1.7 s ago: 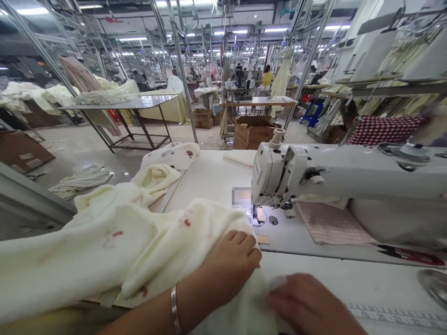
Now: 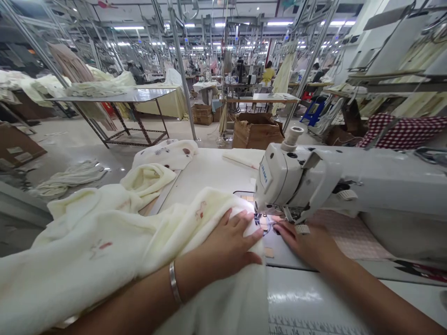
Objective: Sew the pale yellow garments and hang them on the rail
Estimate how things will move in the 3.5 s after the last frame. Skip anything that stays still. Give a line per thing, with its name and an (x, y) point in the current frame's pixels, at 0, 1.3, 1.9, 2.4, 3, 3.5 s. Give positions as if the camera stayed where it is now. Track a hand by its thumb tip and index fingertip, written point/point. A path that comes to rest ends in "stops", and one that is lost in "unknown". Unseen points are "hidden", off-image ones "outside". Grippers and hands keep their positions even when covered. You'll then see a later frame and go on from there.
pale yellow fleece garment with pink prints: (175, 240) (180, 225) (188, 203) (186, 213) (174, 222) (172, 226)
left hand: (263, 260)/(262, 235) (252, 220)/(250, 220) (248, 195)/(249, 190) (244, 244)/(243, 246) (245, 271)/(244, 258) (253, 272)/(251, 256)
right hand: (278, 226)/(276, 226) (263, 268)/(264, 261) unknown

